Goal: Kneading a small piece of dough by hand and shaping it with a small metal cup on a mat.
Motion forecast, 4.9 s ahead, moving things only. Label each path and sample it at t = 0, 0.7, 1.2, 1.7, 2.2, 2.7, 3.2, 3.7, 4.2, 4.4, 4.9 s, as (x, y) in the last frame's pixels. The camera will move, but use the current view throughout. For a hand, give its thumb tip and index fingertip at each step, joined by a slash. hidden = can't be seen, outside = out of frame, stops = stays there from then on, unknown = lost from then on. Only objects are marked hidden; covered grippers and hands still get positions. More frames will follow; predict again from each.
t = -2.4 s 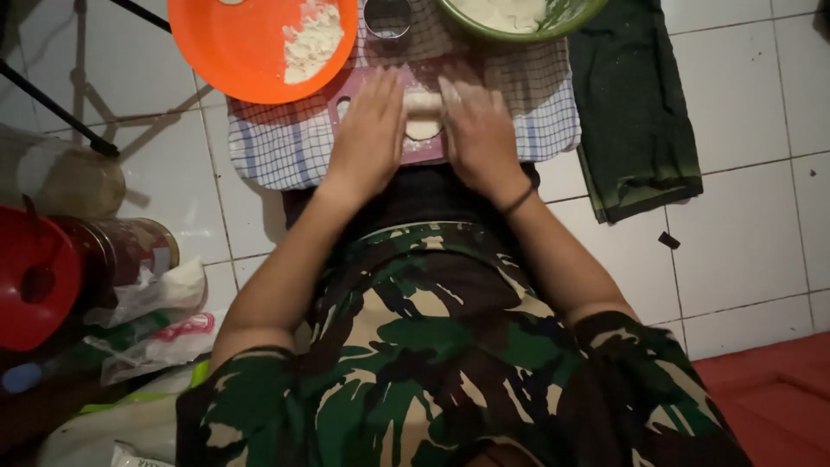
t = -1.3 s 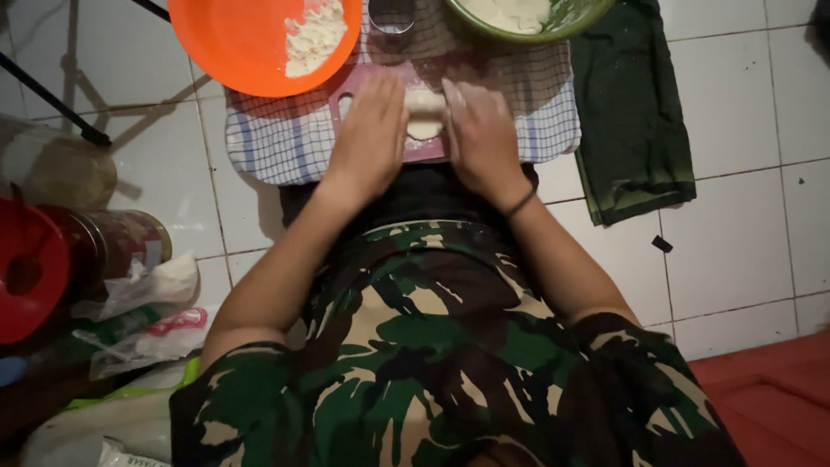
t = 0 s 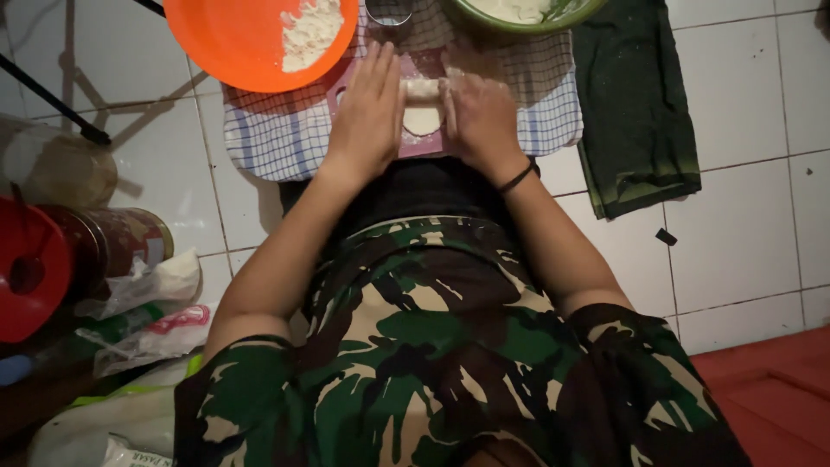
wooden rolling pin: (423, 90) (423, 86) (424, 118) (424, 103) (423, 87) (423, 123) (423, 94) (427, 118) (470, 73) stops
left hand: (405, 94)/(395, 58) (407, 84)/(394, 47) (409, 159)/(397, 115) (410, 125)/(395, 88) (406, 90)/(394, 54) (410, 168)/(396, 127) (407, 105)/(397, 68) (410, 148)/(404, 108) (408, 135)/(439, 94) (427, 137)/(443, 100) (438, 129)/(424, 76)
right hand: (446, 88)/(450, 85) (444, 78)/(452, 87) (443, 150)/(446, 108) (441, 118)/(445, 78) (445, 81)/(451, 87) (444, 161)/(448, 122) (439, 106)/(449, 62) (444, 129)/(441, 102) (495, 99)/(500, 77) stops

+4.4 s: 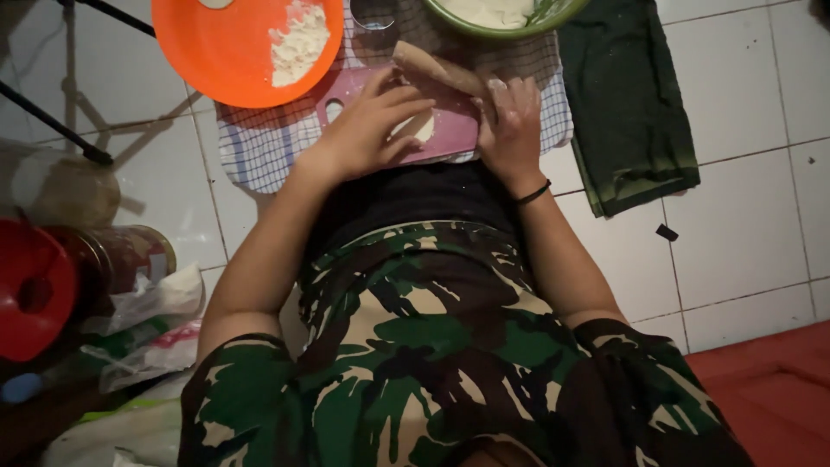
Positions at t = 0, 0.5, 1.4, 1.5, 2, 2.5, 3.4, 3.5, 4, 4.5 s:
wooden rolling pin: (456, 77) (457, 76) (430, 88) (417, 104) (416, 112) (417, 117) (419, 129) (419, 125) (416, 110) (413, 96)
small flat piece of dough: (416, 126) (414, 121) (411, 120) (410, 117) (412, 107) (411, 105) (411, 107) (411, 109) (412, 114) (411, 121)
left hand: (417, 142)/(431, 105) (428, 133)/(411, 82) (394, 116)/(369, 71) (390, 116)/(384, 74) (395, 140)/(391, 100) (406, 148)/(392, 111) (407, 167)/(398, 129) (403, 161)/(395, 123) (402, 130)/(389, 95) (396, 97)/(388, 62)
right hand: (481, 103)/(486, 78) (481, 103)/(484, 75) (472, 107)/(459, 77) (444, 118)/(433, 89) (434, 130)/(436, 89) (435, 132)/(438, 92) (438, 161)/(437, 123) (438, 154)/(437, 116) (431, 122)/(431, 84) (430, 92)/(433, 91)

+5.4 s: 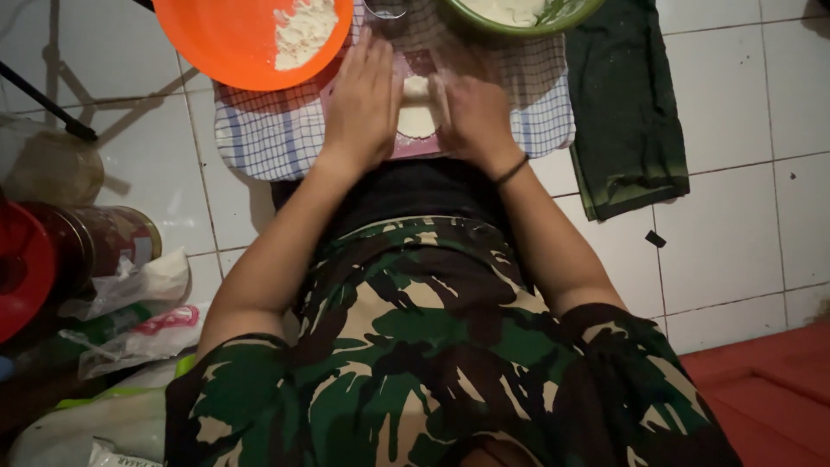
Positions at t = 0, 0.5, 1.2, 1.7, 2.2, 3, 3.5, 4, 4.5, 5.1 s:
wooden rolling pin: (418, 88) (419, 104) (421, 120) (421, 129) (413, 93) (463, 71) (460, 68) (455, 70) (415, 108) (419, 91)
left hand: (401, 83)/(389, 46) (403, 124)/(395, 84) (409, 147)/(398, 107) (405, 156)/(398, 121) (391, 86)/(376, 49) (403, 152)/(401, 75) (441, 123)/(417, 77) (432, 134)/(407, 69) (392, 126)/(386, 87) (403, 87)/(393, 52)
right hand: (437, 83)/(439, 88) (437, 117)/(439, 78) (439, 139)/(442, 99) (444, 151)/(439, 115) (434, 89)/(437, 85) (488, 99)/(491, 70) (483, 97)/(487, 67) (479, 97)/(483, 70) (433, 122)/(428, 94) (442, 91)/(446, 98)

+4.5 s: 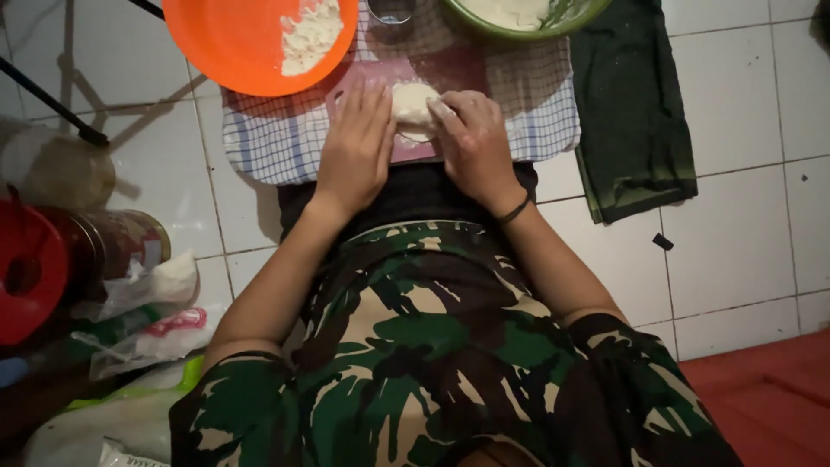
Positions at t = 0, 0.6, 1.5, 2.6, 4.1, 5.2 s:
wooden rolling pin: (418, 113) (422, 96) (427, 109) (424, 112) (429, 129) (430, 101)
small flat piece of dough: (414, 110) (420, 120) (424, 114) (420, 108) (420, 109) (427, 126)
left hand: (395, 130)/(388, 92) (405, 92)/(396, 58) (412, 125)/(402, 89) (412, 139)/(400, 93) (419, 177)/(406, 130) (413, 106)/(401, 65)
right hand: (435, 126)/(429, 98) (444, 96)/(448, 102) (446, 125)/(448, 85) (440, 137)/(441, 94) (445, 167)/(448, 129) (447, 121)/(444, 78)

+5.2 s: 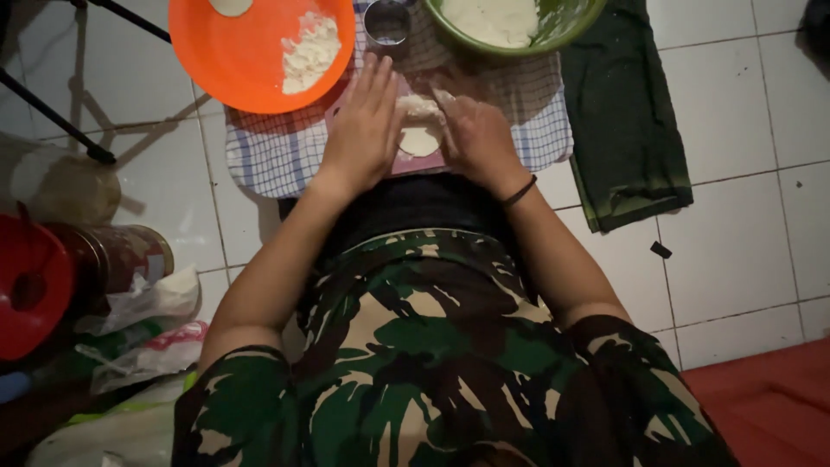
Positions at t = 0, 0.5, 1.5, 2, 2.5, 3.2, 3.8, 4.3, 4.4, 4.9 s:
wooden rolling pin: (421, 106) (470, 81) (476, 71) stops
small metal cup: (386, 23) (386, 23) (415, 95) (417, 107) (414, 107) (416, 105) (415, 103) (414, 103) (414, 102) (420, 111)
left hand: (405, 112)/(394, 73) (372, 59)/(358, 20) (403, 124)/(397, 106) (413, 133)/(400, 89) (398, 89)/(401, 82) (401, 107)/(400, 105) (397, 110)/(399, 105) (397, 109)/(399, 104) (396, 110)/(400, 104) (408, 117)/(404, 118)
right hand: (439, 127)/(436, 84) (489, 114)/(482, 97) (424, 137)/(439, 69) (426, 139)/(433, 79) (437, 114)/(435, 87) (435, 120)/(434, 114) (434, 117)/(432, 110) (434, 117)/(432, 112) (434, 120)/(434, 110) (424, 123)/(422, 131)

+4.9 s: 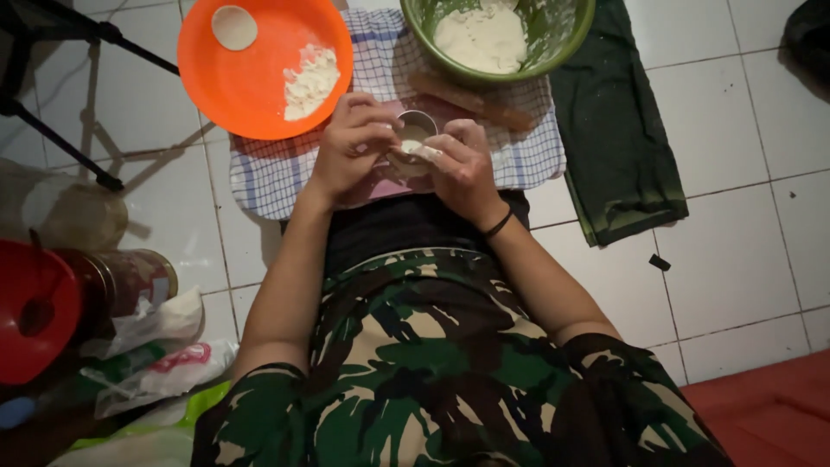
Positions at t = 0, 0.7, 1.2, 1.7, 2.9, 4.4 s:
small metal cup: (414, 136) (414, 132) (409, 131) (408, 132) (409, 133) (369, 52)
left hand: (403, 141)/(399, 142) (397, 154)/(401, 146) (392, 148)/(394, 144) (389, 147)/(392, 143) (390, 162)/(384, 101) (379, 140)/(377, 138)
right hand: (419, 147)/(417, 154) (424, 155)/(421, 147) (429, 159)/(409, 147) (420, 163)/(402, 145) (424, 153)/(414, 148) (388, 85)/(375, 65)

